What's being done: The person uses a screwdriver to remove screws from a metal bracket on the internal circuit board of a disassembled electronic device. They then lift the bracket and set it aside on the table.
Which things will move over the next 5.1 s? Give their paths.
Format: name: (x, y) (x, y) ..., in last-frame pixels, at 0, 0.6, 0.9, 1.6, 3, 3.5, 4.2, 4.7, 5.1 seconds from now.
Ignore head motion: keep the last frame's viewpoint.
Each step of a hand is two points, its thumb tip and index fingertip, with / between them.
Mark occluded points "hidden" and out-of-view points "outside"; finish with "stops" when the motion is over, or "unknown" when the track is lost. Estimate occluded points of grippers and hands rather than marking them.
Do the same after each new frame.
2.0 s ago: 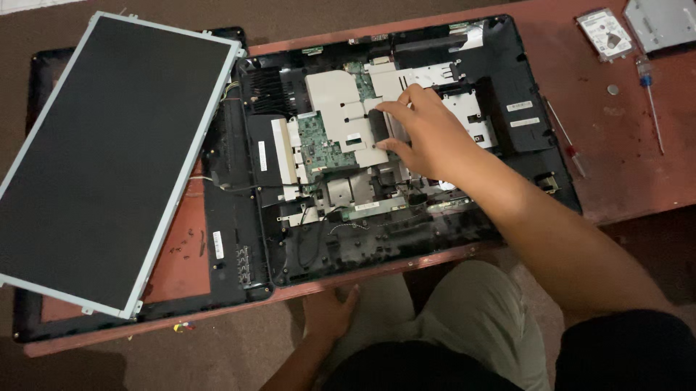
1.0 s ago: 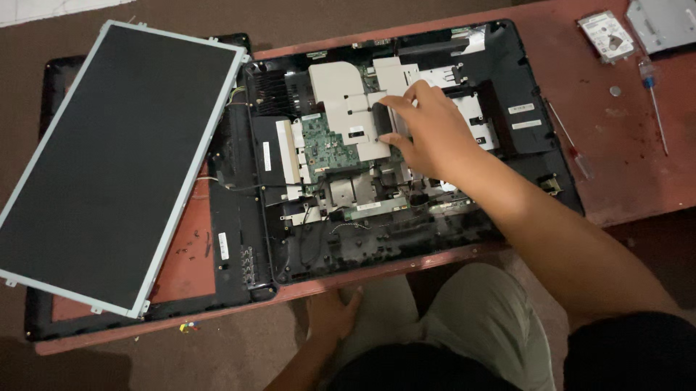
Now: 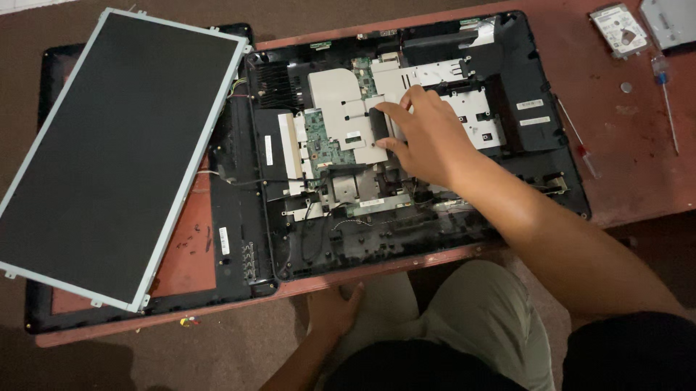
left hand: (361, 284)/(346, 273) (361, 285)/(339, 269) (361, 285)/(345, 267) (363, 288)/(346, 270) (363, 286)/(344, 270) (363, 287)/(347, 268) (363, 285)/(344, 265) (363, 285)/(350, 295) (362, 298)/(356, 287)
right hand: (381, 140)/(381, 102) (383, 140)/(381, 104) (385, 143)/(387, 103) (381, 141)/(380, 102) (371, 145)/(370, 106) (373, 143)/(370, 103) (364, 153)/(364, 89) (354, 161)/(351, 81) (355, 162)/(372, 82)

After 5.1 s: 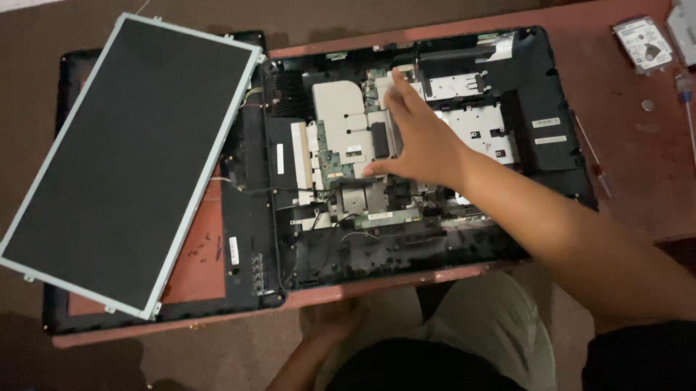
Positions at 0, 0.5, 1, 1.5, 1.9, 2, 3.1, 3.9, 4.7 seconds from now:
left hand: (364, 304)/(358, 292) (354, 201)/(359, 176) (359, 149)/(344, 102) (361, 152)/(335, 104) (358, 150)/(333, 103) (358, 151)/(333, 104) (359, 150)/(332, 104) (358, 155)/(330, 106) (344, 137)/(333, 98)
right hand: (364, 172)/(385, 91) (364, 168)/(385, 91) (406, 162)/(428, 80) (417, 157)/(422, 100) (414, 151)/(419, 95) (414, 150)/(418, 94) (412, 150)/(417, 94) (411, 156)/(418, 97) (377, 152)/(364, 112)

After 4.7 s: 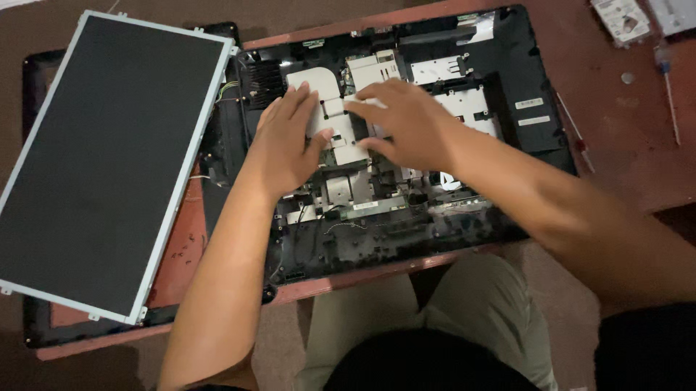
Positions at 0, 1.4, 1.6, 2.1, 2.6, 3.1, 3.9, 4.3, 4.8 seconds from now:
silver metal shield bracket with black pad: (343, 110) (367, 73) (348, 105) (350, 96) (348, 119) (346, 116) stops
left hand: (328, 132)/(314, 92) (302, 107)/(280, 62) (303, 108)/(281, 62) (309, 115)/(286, 69) (334, 134)/(329, 98) (335, 135)/(323, 97) (326, 132)/(320, 99) (325, 133)/(321, 98) (317, 142)/(322, 102)
right hand: (361, 145)/(346, 105) (377, 114)/(377, 73) (358, 142)/(350, 106) (363, 123)/(366, 80) (362, 139)/(356, 115) (360, 130)/(347, 114) (355, 132)/(347, 114) stops

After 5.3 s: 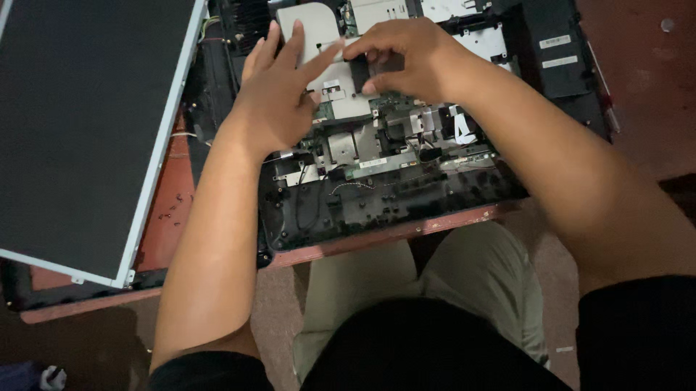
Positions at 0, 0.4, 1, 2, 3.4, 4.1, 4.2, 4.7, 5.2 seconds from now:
red screwdriver with clear handle: (607, 96) (607, 96) (607, 96) (695, 55) (641, 67) (514, 35) (454, 39) outside outside
left hand: (314, 91)/(338, 44) (344, 86)/(324, 30) (343, 90)/(329, 41) (341, 173)/(340, 125) (350, 126)/(315, 68) (375, 155)/(370, 79) (375, 155)/(368, 77) (375, 162)/(370, 77) (387, 181)/(367, 74)
right hand: (367, 87)/(348, 54) (373, 91)/(350, 50) (467, 51)/(470, 2) (678, 80)/(682, 83) (641, 88)/(636, 98) (538, 24)/(542, 6) (476, 25)/(477, 9) outside outside

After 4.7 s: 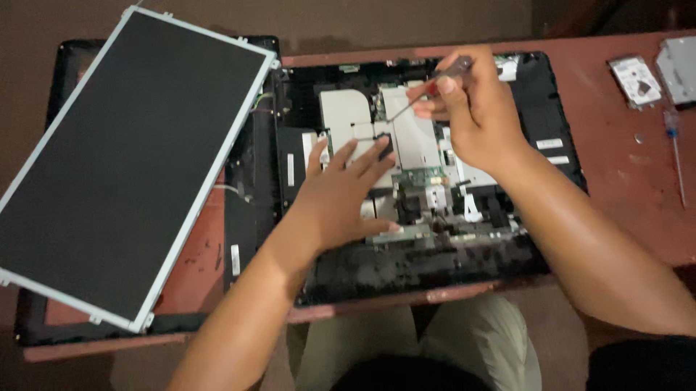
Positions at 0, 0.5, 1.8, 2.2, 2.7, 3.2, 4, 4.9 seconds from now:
red screwdriver with clear handle: (427, 92) (417, 103) (401, 103) (383, 111) (380, 111) (382, 111) (414, 101) (402, 98)
left hand: (392, 229)/(394, 156) (402, 247)/(393, 155) (401, 240)/(393, 156) (403, 238)/(394, 154) (404, 240)/(394, 154) (402, 240)/(393, 154) (398, 234)/(396, 158) (394, 230)/(393, 159)
right hand: (444, 86)/(440, 69) (427, 91)/(419, 101) (397, 111)/(413, 96) (378, 101)/(394, 86) (381, 96)/(403, 97) (381, 109)/(403, 93) (384, 80)/(456, 90) (422, 97)/(379, 76)

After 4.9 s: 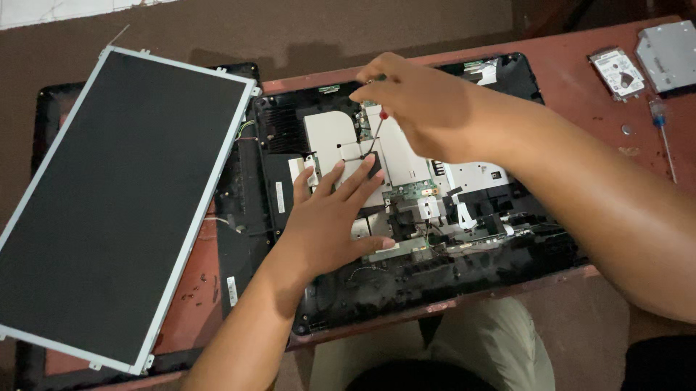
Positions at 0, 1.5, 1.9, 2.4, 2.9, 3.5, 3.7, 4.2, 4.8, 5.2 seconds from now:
red screwdriver with clear handle: (383, 118) (411, 140) (414, 142) (398, 172) (404, 151) (404, 155) (418, 155) (402, 155) (406, 161) (398, 165)
left hand: (390, 244)/(381, 174) (377, 229)/(372, 168) stops
right hand: (403, 113)/(359, 97) (410, 119)/(414, 119) (414, 122)/(420, 117) (367, 166)/(449, 163) (398, 144)/(393, 116) (400, 157)/(400, 130) (393, 137)/(453, 141) (403, 152)/(400, 138) (413, 156)/(391, 141) (383, 150)/(418, 150)

